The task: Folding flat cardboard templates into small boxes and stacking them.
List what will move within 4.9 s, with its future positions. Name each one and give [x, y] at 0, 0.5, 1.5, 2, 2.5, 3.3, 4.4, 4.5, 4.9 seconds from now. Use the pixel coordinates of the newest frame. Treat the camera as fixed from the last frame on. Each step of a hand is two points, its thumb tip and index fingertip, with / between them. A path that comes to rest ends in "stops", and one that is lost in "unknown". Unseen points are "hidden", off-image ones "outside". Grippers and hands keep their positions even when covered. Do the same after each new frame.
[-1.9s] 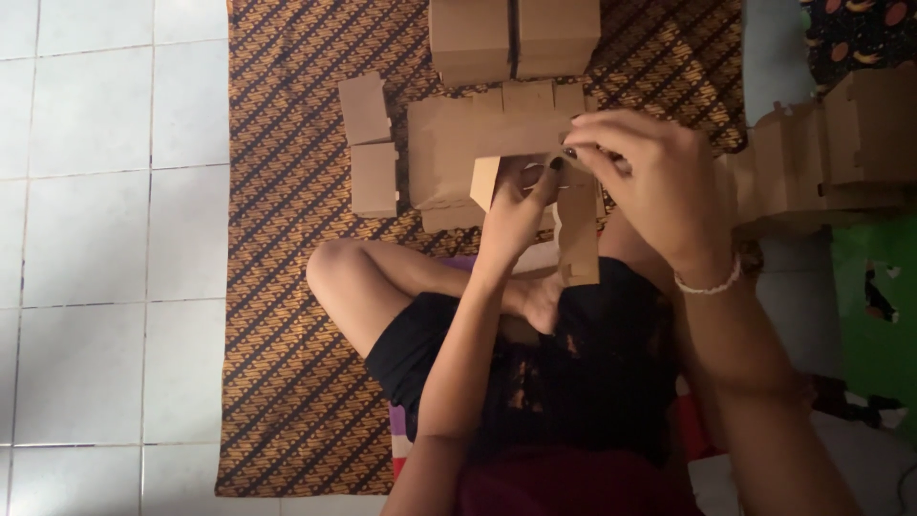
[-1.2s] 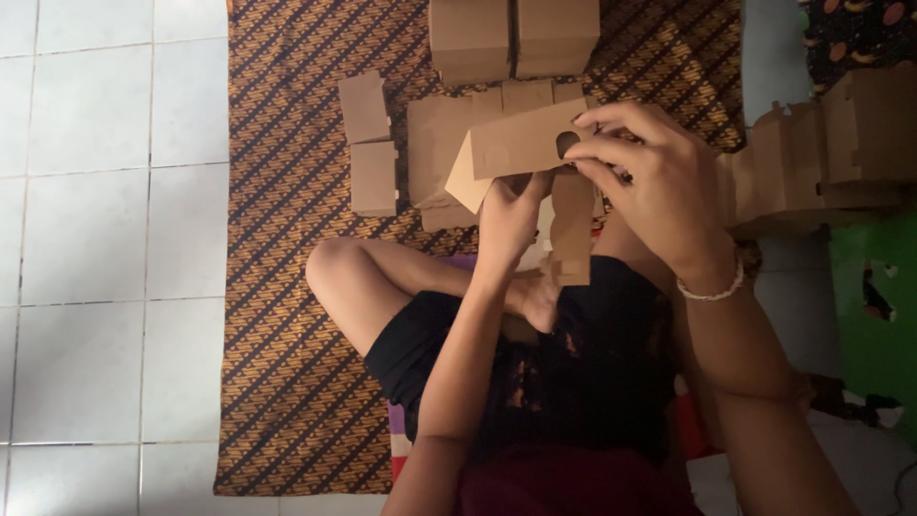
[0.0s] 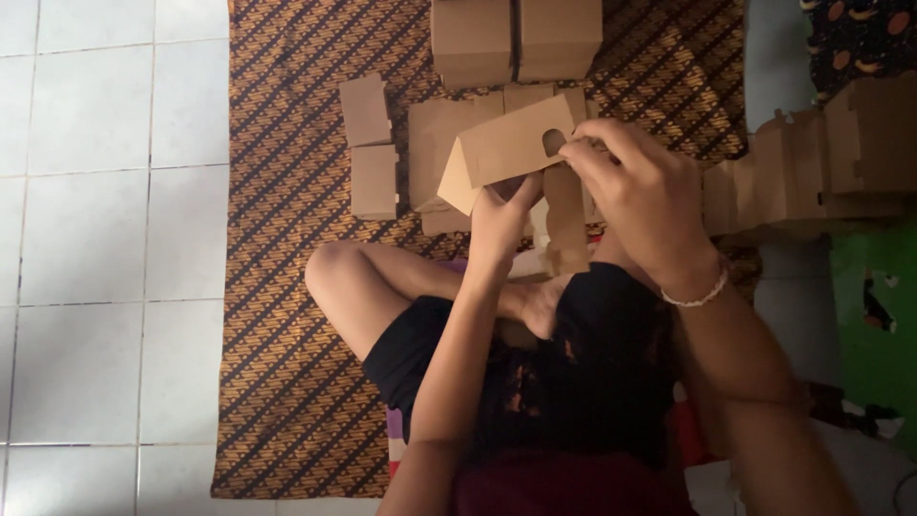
brown cardboard box with scalloped lid: [519, 165] [521, 168] [514, 164] [499, 147] [511, 165] [537, 194] [532, 175] stops
left hand: [547, 174]/[533, 156] [547, 185]/[536, 166] [552, 173]/[540, 173] [544, 167]/[528, 165] [554, 182]/[548, 200] [556, 244]/[554, 191] [533, 186]/[515, 172] [532, 185]/[515, 172] [530, 188]/[519, 178]
right hand: [572, 149]/[573, 153] [577, 140]/[590, 161] [584, 162]/[584, 178] [599, 189]/[558, 168] [555, 180]/[529, 167] [535, 193]/[532, 177] [567, 152]/[560, 148] stops

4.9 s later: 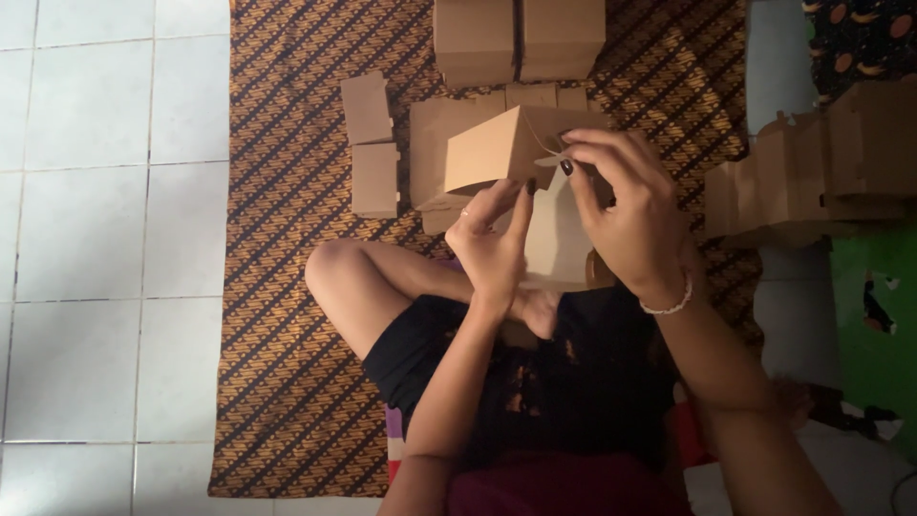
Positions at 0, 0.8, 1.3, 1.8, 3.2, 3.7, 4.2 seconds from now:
brown cardboard box with scalloped lid: [530, 175] [529, 169] [528, 170] [526, 170] [510, 145] [521, 151] [535, 125]
left hand: [530, 189]/[519, 178] [530, 186]/[519, 177] [537, 187]/[522, 176] [536, 185]/[522, 171] [509, 167]/[497, 159] [542, 192]/[538, 170] [454, 194]/[390, 151]
right hand: [569, 155]/[564, 155] [565, 158]/[562, 161] [562, 157]/[556, 163] [555, 167]/[552, 170] [551, 192]/[528, 173] [543, 214]/[556, 129] [569, 177]/[638, 123]

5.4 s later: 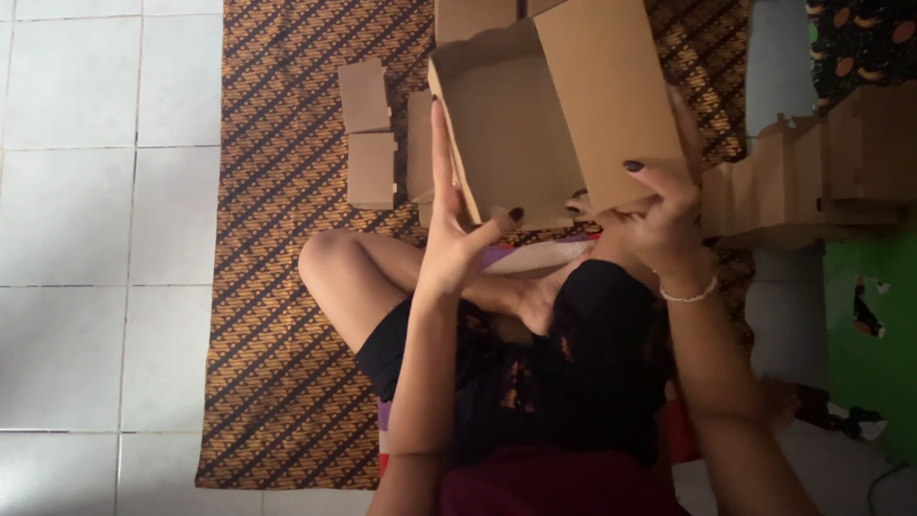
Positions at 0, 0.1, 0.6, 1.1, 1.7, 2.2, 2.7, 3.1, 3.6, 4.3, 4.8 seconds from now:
brown cardboard box with scalloped lid: [556, 115] [552, 112] [536, 123] [523, 127] [547, 128] [554, 151] [549, 153] [529, 179] [572, 188] [607, 14] [573, 5]
left hand: [514, 220]/[436, 111] [519, 229]/[450, 111] [534, 234]/[473, 115] [533, 239]/[470, 120] [524, 213]/[471, 128] [509, 167]/[478, 131] [505, 176]/[480, 138] [542, 245]/[490, 125] [558, 242]/[581, 166] [506, 276]/[501, 266] [506, 285]/[504, 268]
right hand: [575, 197]/[633, 167] [566, 198]/[617, 171] [552, 197]/[575, 192] [547, 205]/[557, 172] [529, 222]/[601, 136] [567, 249]/[601, 164] [576, 245]/[589, 171] [648, 213]/[616, 143] [617, 192]/[640, 154] [654, 21]/[654, 17] outside

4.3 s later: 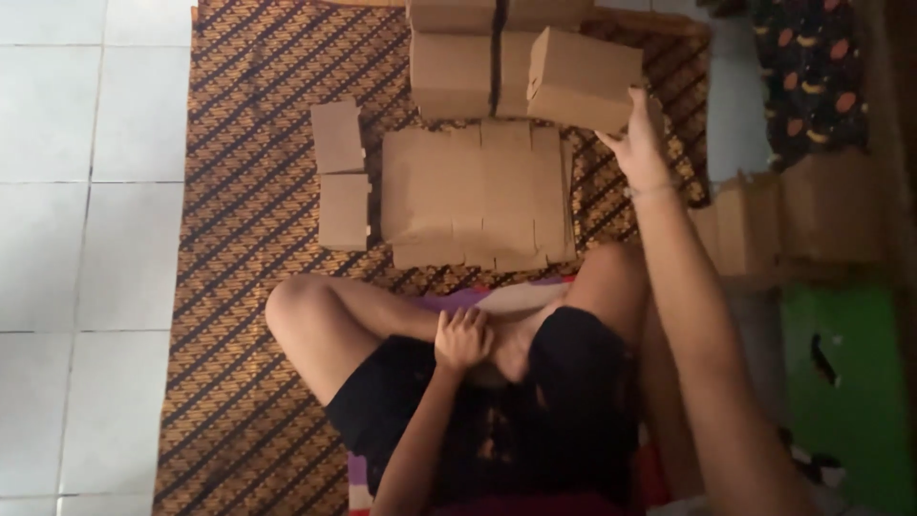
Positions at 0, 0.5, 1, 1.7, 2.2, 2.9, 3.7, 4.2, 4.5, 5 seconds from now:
brown cardboard box with scalloped lid: [585, 82] [551, 65] stops
brown die-cut cardboard box template: [474, 192] [474, 192] [474, 192] [474, 192] [474, 192] [479, 196] [479, 194] [561, 229] [555, 220] [515, 244]
left hand: [488, 326]/[483, 316] [488, 335]/[486, 318] [488, 335]/[487, 316] [490, 333]/[488, 315] [488, 332]/[486, 323] [485, 332]/[480, 329] [484, 333]/[480, 330] [488, 255]/[483, 239] [519, 175]/[507, 149] [459, 211]/[480, 174]
right hand: [629, 93]/[628, 87] [598, 61]/[594, 60] [599, 65]/[599, 65] [586, 84]/[611, 67] [540, 228]/[567, 216] [547, 235]/[581, 222] [573, 224]/[572, 214] [642, 229]/[644, 217] [529, 238]/[528, 226] [573, 230]/[577, 206]

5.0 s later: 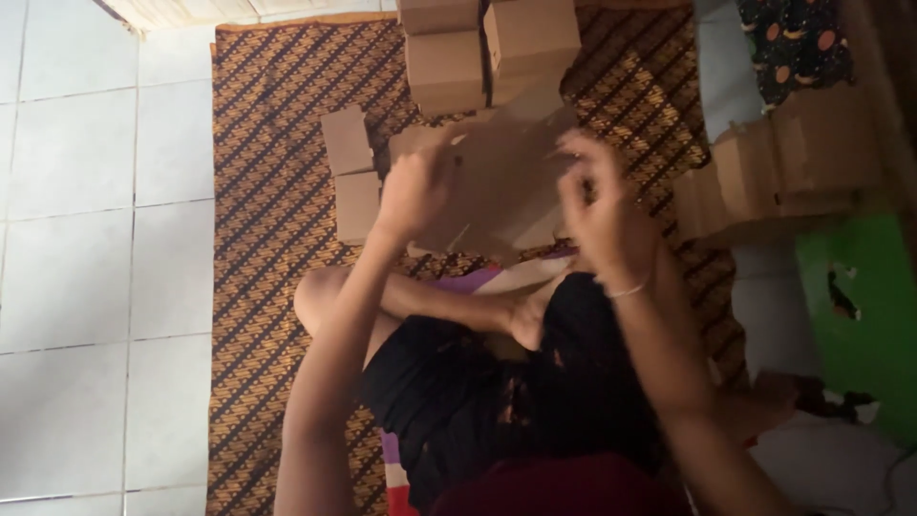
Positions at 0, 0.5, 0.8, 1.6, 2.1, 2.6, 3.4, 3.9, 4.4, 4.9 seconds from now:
brown die-cut cardboard box template: [499, 172] [516, 165] [516, 150] [525, 153] [524, 162] [518, 158] [500, 162] [496, 161] [492, 164] [486, 163]
left hand: [452, 167]/[468, 131] [452, 154]/[472, 127] [456, 110]/[453, 81] [497, 141]/[504, 150] [504, 148]/[506, 126] [528, 162]/[530, 134] [526, 169]/[526, 142] [526, 170]/[527, 145] [516, 164]/[510, 138] [529, 163]/[524, 141]
right hand: [560, 170]/[560, 144] [604, 131]/[605, 130] [608, 127]/[616, 117] [586, 115]/[589, 124] [591, 111]/[599, 123] [574, 132]/[580, 141] [552, 144]/[561, 150] [546, 147]/[556, 153] [551, 152]/[552, 146] [548, 149]/[547, 151]

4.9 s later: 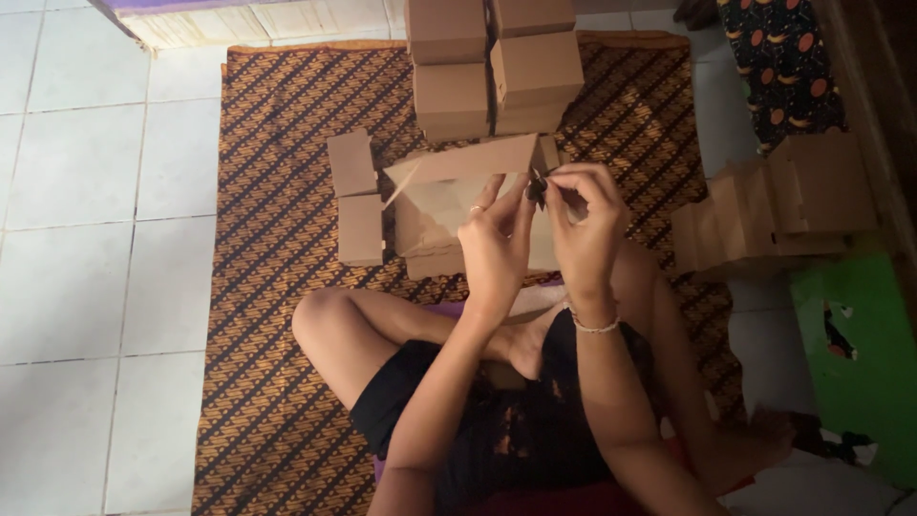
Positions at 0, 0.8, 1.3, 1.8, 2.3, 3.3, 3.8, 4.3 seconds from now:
brown die-cut cardboard box template: [487, 193] [490, 158] [521, 208] [550, 168] [525, 171] [496, 195] [488, 196] [485, 188]
left hand: [529, 193]/[524, 171] [514, 187]/[507, 159] [535, 201]/[530, 179] [601, 241]/[616, 213] [483, 179]/[520, 170] [559, 202]/[565, 186] [555, 186]/[560, 186] [541, 182]/[549, 164]
right hand: [548, 180]/[546, 182] [522, 206]/[512, 197] [590, 167]/[566, 142] [561, 162]/[553, 53] [589, 214]/[553, 96] [567, 134]/[547, 127] [566, 136]/[562, 128] [574, 160]/[580, 155]

